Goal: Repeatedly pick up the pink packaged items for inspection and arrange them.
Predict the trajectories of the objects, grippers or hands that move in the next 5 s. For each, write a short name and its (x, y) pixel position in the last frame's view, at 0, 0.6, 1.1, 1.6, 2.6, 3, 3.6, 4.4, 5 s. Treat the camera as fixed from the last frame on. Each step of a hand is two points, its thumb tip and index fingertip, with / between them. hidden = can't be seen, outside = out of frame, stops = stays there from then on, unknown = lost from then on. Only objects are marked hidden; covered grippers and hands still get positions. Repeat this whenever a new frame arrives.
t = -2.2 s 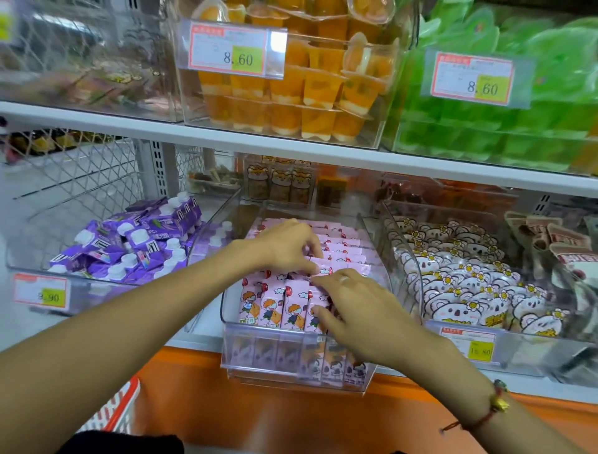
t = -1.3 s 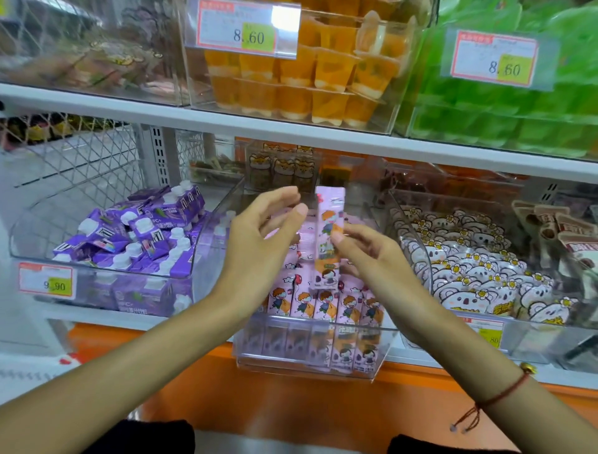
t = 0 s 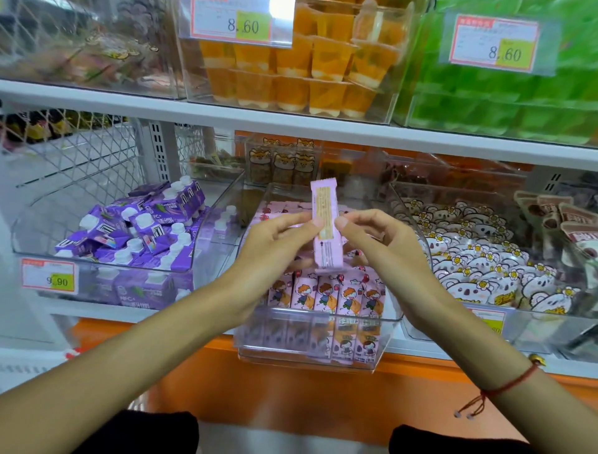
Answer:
pink cartoon snack packet: (326, 225) (328, 225) (335, 220) (293, 196) (321, 227) (323, 255) hidden hidden hidden
left hand: (321, 220)/(326, 211) (324, 237)/(329, 201) (352, 239)/(339, 204) (305, 207)/(289, 188) (330, 226)/(326, 195) (330, 245)/(329, 238) (328, 265)/(330, 264) (313, 175)/(312, 168) (343, 248)/(326, 219)
right hand: (338, 220)/(335, 219) (328, 241)/(333, 208) (338, 208)/(346, 208) (308, 287)/(321, 245) (316, 291)/(310, 253) (319, 288)/(314, 252) (329, 289)/(326, 257) (330, 235)/(334, 209) (333, 228)/(331, 222)

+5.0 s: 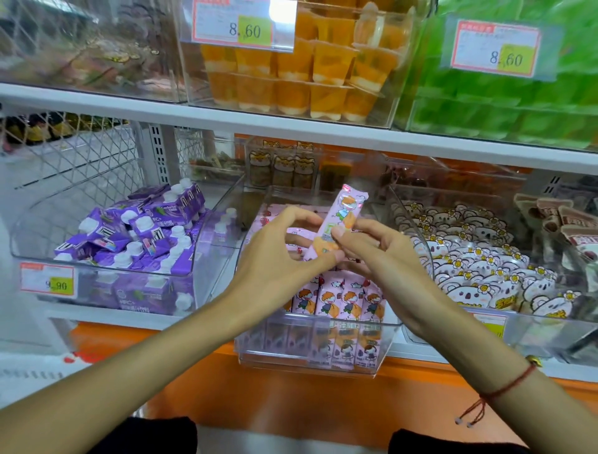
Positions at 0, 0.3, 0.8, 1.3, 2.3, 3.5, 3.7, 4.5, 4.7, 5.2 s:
pink cartoon snack packet: (335, 225) (344, 231) (337, 223) (336, 227) (335, 222) (327, 258) hidden hidden hidden hidden
pink cartoon snack packet: (326, 320) (326, 320) (326, 320) (326, 320) (326, 320) (326, 320) (326, 320) (333, 278) (347, 246) (362, 233)
left hand: (344, 252)/(327, 223) (328, 242)/(339, 215) (339, 241)/(321, 218) (333, 248)/(322, 222) (327, 227)/(335, 213) (325, 276)/(318, 255) (325, 276)/(322, 253) (310, 238)/(325, 221) (318, 254)/(326, 228) (312, 262)/(322, 244)
right hand: (334, 231)/(332, 226) (350, 222)/(340, 207) (338, 229)/(336, 199) (329, 250)/(339, 216) (331, 237)/(352, 187) (319, 262)/(322, 252) (324, 259)/(322, 270) (331, 258)/(341, 241) (353, 222)/(362, 209) (380, 208)/(386, 197)

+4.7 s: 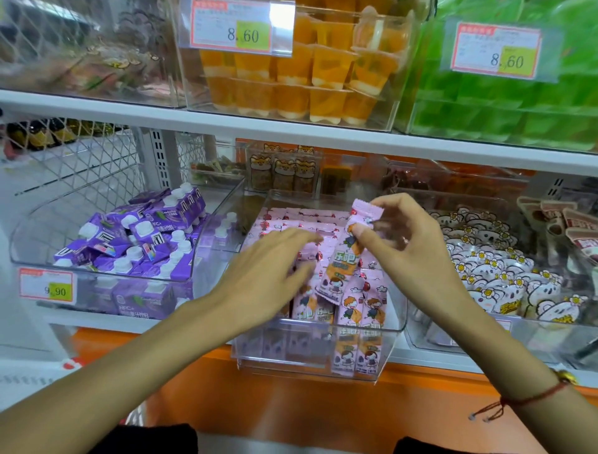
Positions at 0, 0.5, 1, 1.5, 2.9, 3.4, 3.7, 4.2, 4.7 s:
pink cartoon snack packet: (348, 251) (362, 238) (344, 233) (339, 238) (339, 236) (332, 277) (329, 294) (322, 321) (325, 322)
left hand: (318, 259)/(327, 232) (312, 267)/(323, 249) (340, 259)/(332, 230) (345, 258)/(335, 226) (324, 229)/(354, 228) (314, 293)/(311, 273) (312, 294)/(317, 268) (311, 291)/(325, 260) (324, 209)/(334, 206)
right hand: (353, 226)/(363, 214) (381, 212)/(387, 201) (371, 208)/(371, 198) (332, 242)/(348, 223) (343, 224)/(338, 198) (325, 264)/(332, 231) (305, 281)/(332, 250) (314, 296)/(316, 267) (386, 255)/(380, 235)

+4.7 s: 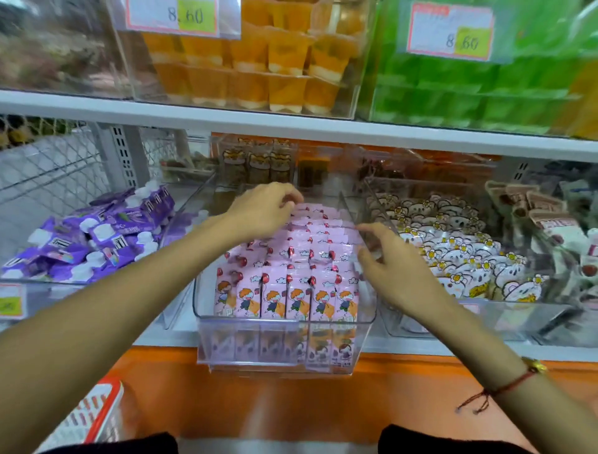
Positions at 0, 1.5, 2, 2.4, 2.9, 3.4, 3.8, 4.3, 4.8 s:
pink cartoon snack packet: hidden (300, 201) (311, 234) (309, 217) (308, 216) (316, 231) (309, 206) (297, 206) (310, 194)
left hand: (295, 201)/(305, 197) (278, 169)/(276, 168) (294, 232)/(296, 199) (312, 229)/(294, 200) (307, 226)/(305, 202) (309, 217)/(322, 222) (301, 221)/(309, 187) (295, 208)/(269, 186) (285, 214)/(284, 180)
right hand: (357, 245)/(351, 225) (332, 220)/(339, 189) (305, 223)/(298, 223) (321, 212)/(313, 204) (311, 215)/(318, 207) (326, 201)/(324, 203) (314, 220)/(313, 185) (304, 229)/(302, 187) (335, 209)/(347, 190)

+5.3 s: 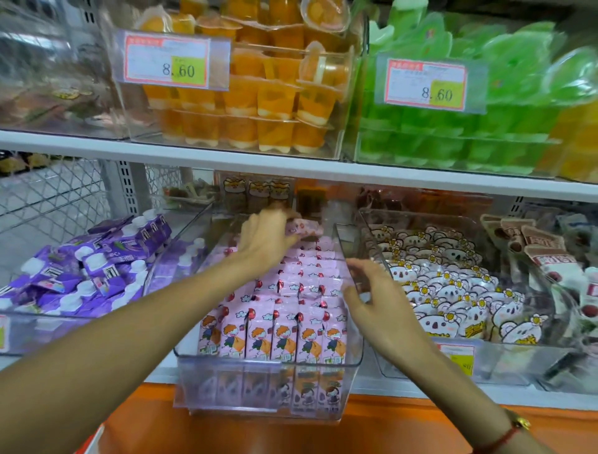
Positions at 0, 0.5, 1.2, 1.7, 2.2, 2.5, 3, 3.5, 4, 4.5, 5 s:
pink cartoon snack packet: hidden hidden hidden (310, 232) (276, 240) (283, 292) (283, 268) (286, 263) (279, 259) (272, 240) (275, 262)
left hand: (303, 231)/(298, 211) (301, 225)/(309, 211) (306, 240)/(311, 238) (304, 220)/(310, 225) (256, 205)/(263, 204) (256, 246)/(267, 239) (296, 285)/(280, 250) (297, 287)/(285, 250) (280, 279)/(275, 241) (274, 257)/(273, 226) (269, 251)/(284, 256)
right hand: (342, 277)/(335, 254) (336, 282)/(337, 253) (332, 283)/(337, 253) (354, 280)/(348, 286) (318, 260)/(317, 237) (269, 269)/(262, 259) (290, 249)/(275, 252) (286, 261)/(290, 250) (274, 279)/(289, 252) (285, 272)/(280, 247) (294, 262)/(276, 252)

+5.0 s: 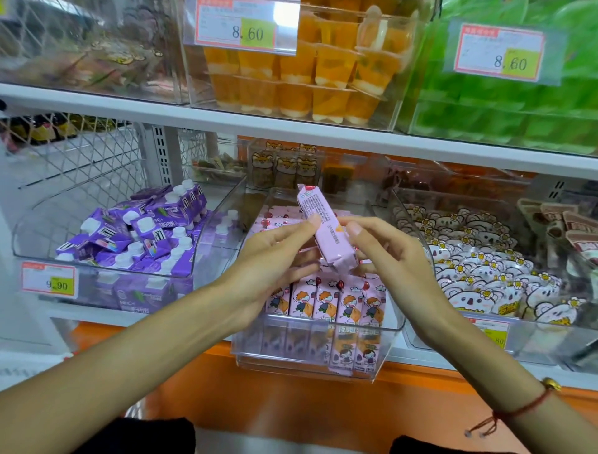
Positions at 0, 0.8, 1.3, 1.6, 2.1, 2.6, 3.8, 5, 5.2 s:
pink cartoon snack packet: (327, 229) (307, 192) (335, 202) (346, 207) (341, 220) hidden hidden hidden hidden
left hand: (320, 219)/(331, 226) (296, 180)/(291, 177) (343, 201)/(332, 183) (348, 210)/(349, 191) (343, 221)/(333, 231) (345, 223)/(343, 222) (323, 256)/(320, 224) (332, 237)/(341, 240) (332, 243)/(337, 228)
right hand: (350, 229)/(330, 220) (332, 275)/(344, 211) (328, 296)/(319, 280) (329, 296)/(316, 277) (332, 294)/(317, 274) (386, 260)/(386, 232) (329, 235)/(322, 238) (338, 234)/(339, 232) (336, 240)/(343, 222)

